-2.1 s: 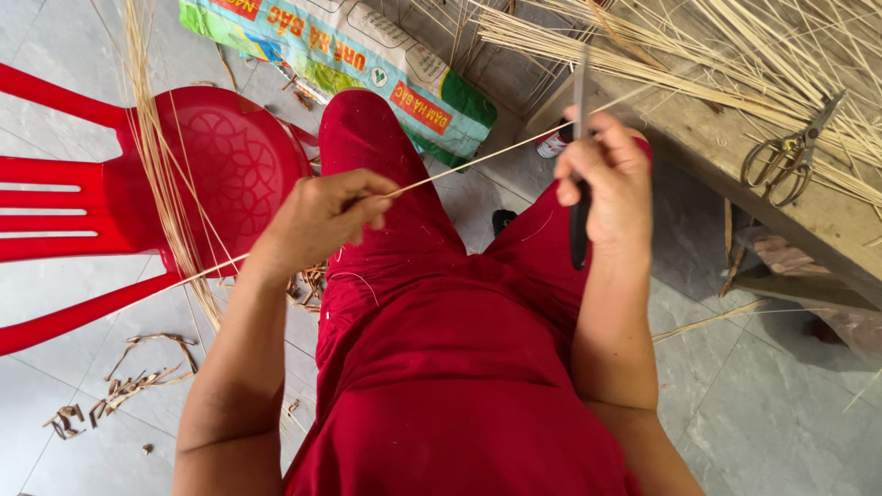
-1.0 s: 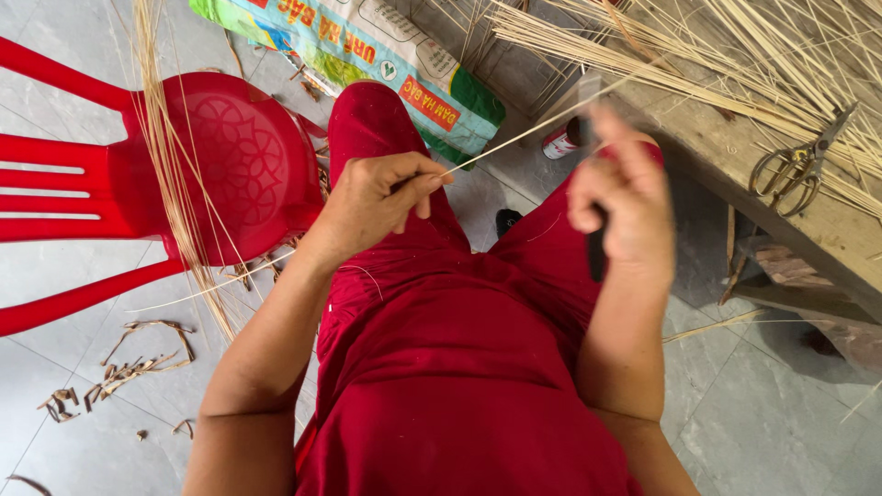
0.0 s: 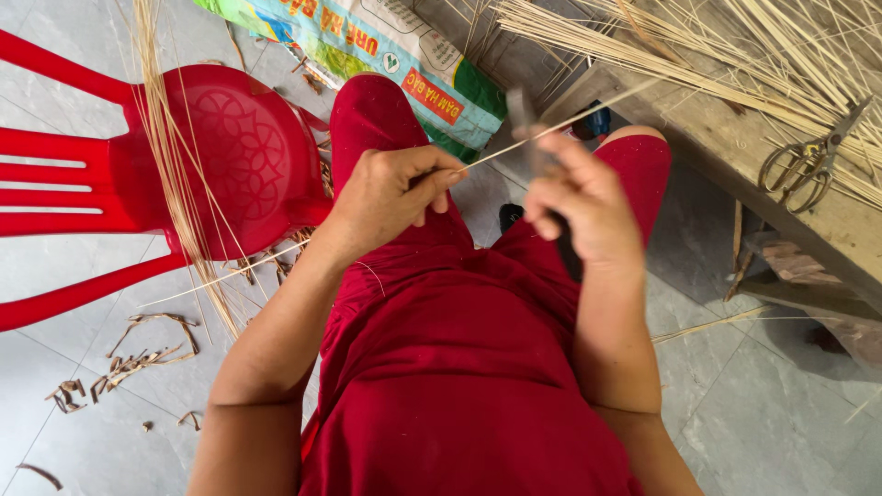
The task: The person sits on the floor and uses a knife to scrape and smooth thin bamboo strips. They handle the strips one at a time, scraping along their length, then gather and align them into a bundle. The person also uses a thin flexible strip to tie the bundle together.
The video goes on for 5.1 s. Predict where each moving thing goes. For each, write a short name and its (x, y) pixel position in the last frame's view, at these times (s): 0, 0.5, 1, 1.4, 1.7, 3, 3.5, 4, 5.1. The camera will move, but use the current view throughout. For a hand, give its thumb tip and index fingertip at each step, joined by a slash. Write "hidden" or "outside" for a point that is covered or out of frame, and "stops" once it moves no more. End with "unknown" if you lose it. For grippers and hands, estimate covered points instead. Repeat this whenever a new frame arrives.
black-handled knife: (546, 186) (618, 154) (562, 168) (518, 186) (539, 172) (549, 167) (506, 182) (518, 180) (522, 180)
single thin bamboo strip: (455, 172) (442, 171) (456, 167) (474, 160) (460, 157) (463, 158) (475, 149) (481, 150) (473, 150)
left hand: (455, 175)/(462, 173) (437, 174)/(441, 177) (455, 169)/(458, 173) (471, 165)/(473, 164) (455, 163)/(456, 163) (457, 163)/(456, 157) (473, 154)/(471, 146) (475, 158)/(473, 150) (464, 159)/(462, 151)
right hand: (541, 179)/(533, 136) (607, 138)/(609, 96) (554, 155)/(547, 119) (513, 185)/(504, 141) (529, 171)/(523, 127) (544, 157)/(538, 120) (499, 185)/(496, 137) (512, 176)/(508, 128) (527, 177)/(516, 123)

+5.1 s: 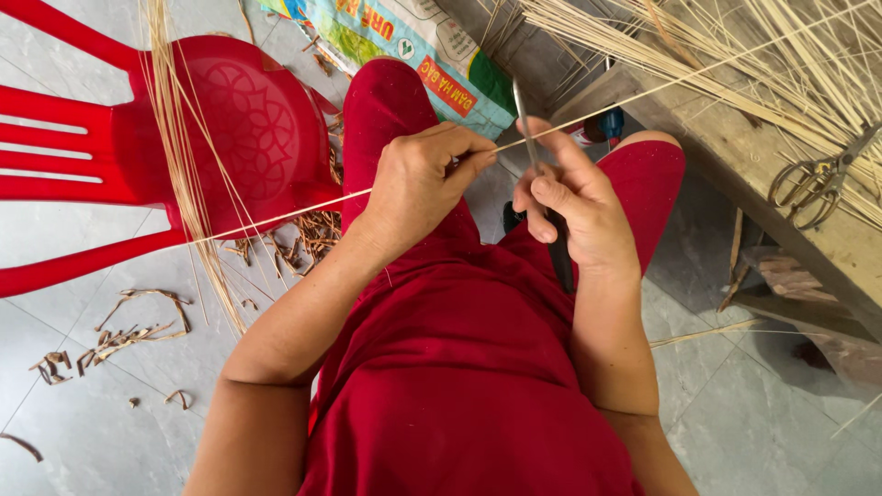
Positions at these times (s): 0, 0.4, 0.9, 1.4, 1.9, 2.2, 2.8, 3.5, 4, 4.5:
black-handled knife: (542, 183) (613, 178) (633, 166) (592, 177) (554, 184) (622, 164) (569, 178) (586, 174) (600, 170) (599, 173)
left hand: (487, 158)/(485, 149) (481, 157)/(478, 151) (480, 158)/(478, 152) (490, 153)/(489, 148) (497, 154)/(498, 157) (495, 159)/(496, 165) (485, 156)/(486, 154) (488, 158)/(489, 150) (496, 159)/(500, 161) (506, 154)/(503, 147)
right hand: (548, 180)/(540, 125) (612, 157)/(607, 97) (642, 147)/(632, 99) (593, 162)/(583, 110) (552, 182)/(542, 127) (625, 154)/(619, 98) (566, 178)/(563, 114) (576, 171)/(575, 110) (595, 168)/(588, 111) (590, 164)/(591, 104)

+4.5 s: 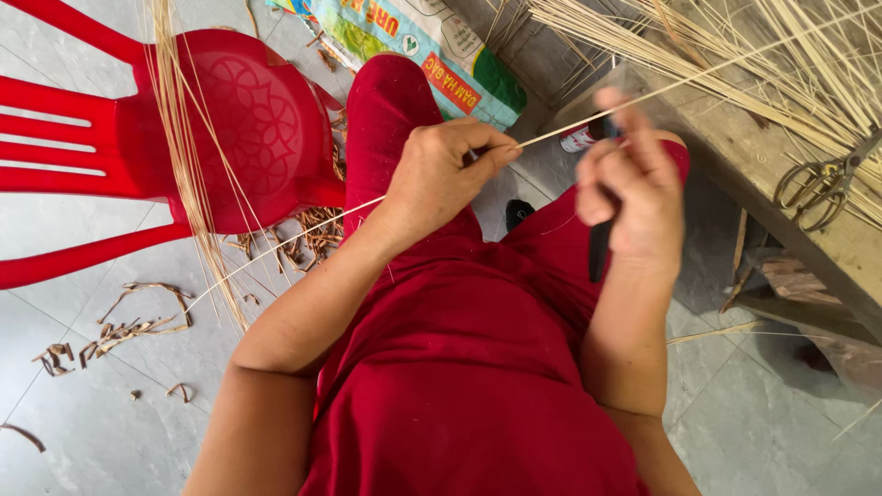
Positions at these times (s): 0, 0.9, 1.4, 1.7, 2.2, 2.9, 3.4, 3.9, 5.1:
black-handled knife: (606, 172) (627, 160) (616, 160) (584, 169) (605, 166) (578, 180) (554, 179) (598, 172) (629, 174)
single thin bamboo strip: (520, 146) (510, 147) (514, 151) (515, 146) (501, 142) (512, 140) (507, 151) (489, 151) (475, 146)
left hand: (512, 152)/(510, 145) (502, 152)/(503, 145) (508, 153)/(509, 157) (508, 151)/(511, 144) (494, 148)/(496, 139) (505, 149)/(504, 141) (496, 158)/(498, 149) (479, 158)/(481, 148) (467, 153)/(467, 144)
right hand: (598, 163)/(600, 102) (625, 152)/(624, 95) (612, 154)/(606, 102) (583, 165)/(578, 112) (605, 153)/(599, 100) (581, 168)/(575, 114) (562, 175)/(553, 124) (605, 155)/(607, 108) (621, 168)/(686, 88)

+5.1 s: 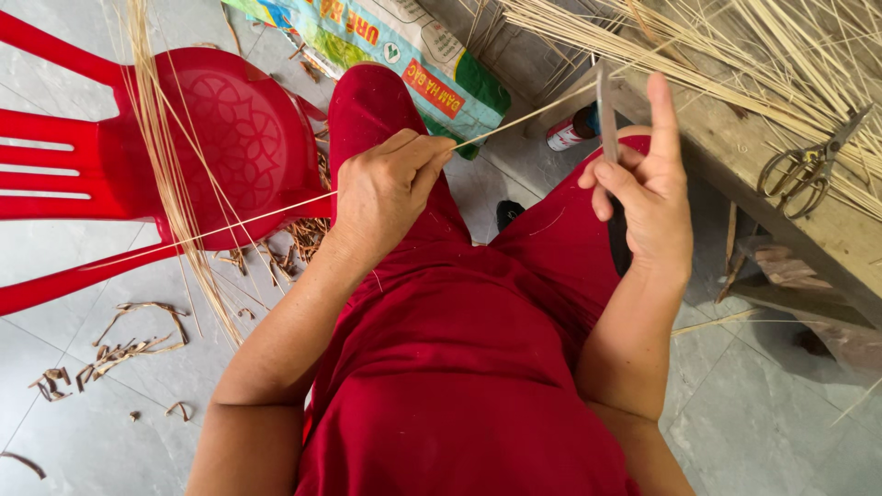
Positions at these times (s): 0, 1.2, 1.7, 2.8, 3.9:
black-handled knife: (611, 168) (532, 179) (554, 175) (540, 177) (545, 177)
single thin bamboo strip: (455, 147) (480, 147) (473, 147) stops
left hand: (447, 155)/(447, 145) (471, 155)/(469, 148) (466, 155)/(463, 144) (463, 152)/(463, 142) (460, 157)/(458, 150)
right hand: (602, 163)/(662, 81) (532, 173)/(521, 121) (555, 165)/(547, 113) (539, 169)/(526, 116) (538, 170)/(530, 115)

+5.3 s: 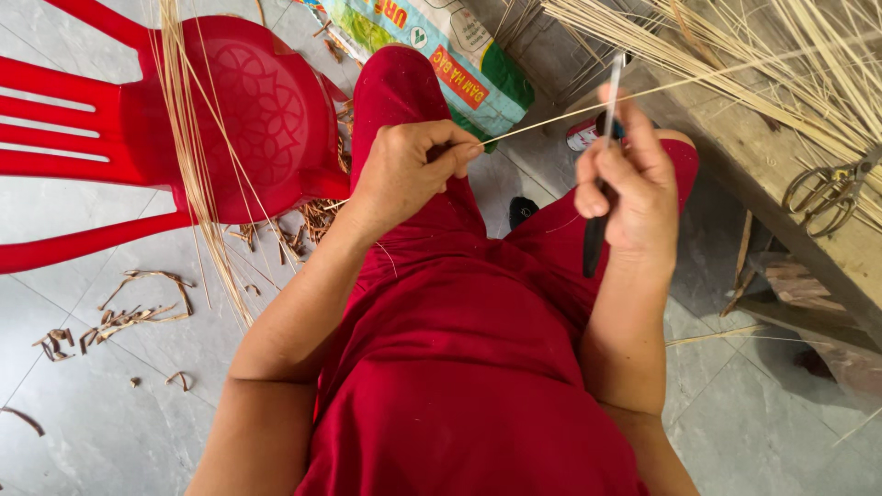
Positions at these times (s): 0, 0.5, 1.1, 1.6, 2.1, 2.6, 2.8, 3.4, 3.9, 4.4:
black-handled knife: (604, 165) (610, 169) (498, 200) (621, 166) (499, 204) (622, 167) (621, 157) (714, 169) (649, 169) (633, 168)
single thin bamboo strip: (517, 132) (532, 130) (579, 108) (550, 140) (583, 95) (589, 105) (592, 116) (542, 97) (107, 110) hidden
left hand: (476, 148)/(479, 148) (476, 150)/(478, 144) (457, 157)/(458, 155) (313, 214)/(312, 214) (466, 177)/(475, 138) (466, 176)/(487, 157) (468, 181)/(488, 163) (411, 170)/(431, 153) (112, 180)/(121, 154) (205, 323)/(205, 311)
right hand: (596, 152)/(602, 93) (608, 145)/(606, 97) (497, 187)/(485, 138) (620, 145)/(618, 101) (492, 192)/(476, 153) (612, 150)/(663, 97) (608, 143)/(670, 79) (740, 133)/(790, 105) (667, 135)/(671, 112) (646, 139)/(646, 118)

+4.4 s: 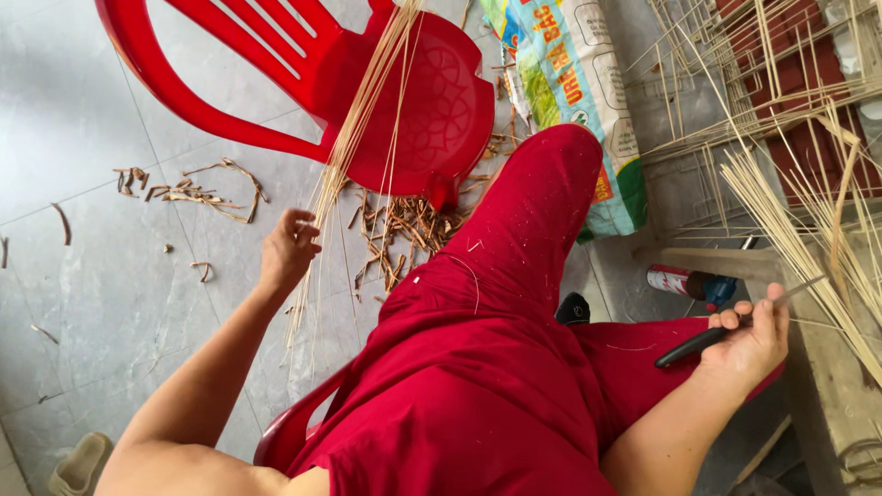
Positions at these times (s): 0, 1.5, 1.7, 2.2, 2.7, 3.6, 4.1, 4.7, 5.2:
black-handled knife: (740, 321) (746, 326) (743, 324) (735, 320) (698, 290) (629, 276) outside outside outside
small bundle of bamboo strips: (351, 124) (391, 75) (406, 78) (407, 89) (464, 109) (719, 221) (663, 230) (642, 270) (635, 276)
left hand: (307, 226)/(311, 216) (423, 107)/(375, 67) (407, 101)/(390, 90) (398, 117)/(386, 123) (428, 158)/(428, 173) (570, 261)/(564, 256) (524, 256)/(522, 259) (499, 284)/(496, 283) (496, 281)/(490, 280)
right hand: (769, 304)/(778, 286) (766, 307)/(780, 290) (762, 305)/(775, 287) (755, 300)/(766, 283) (712, 257)/(717, 234) (627, 231)/(615, 223) outside outside outside

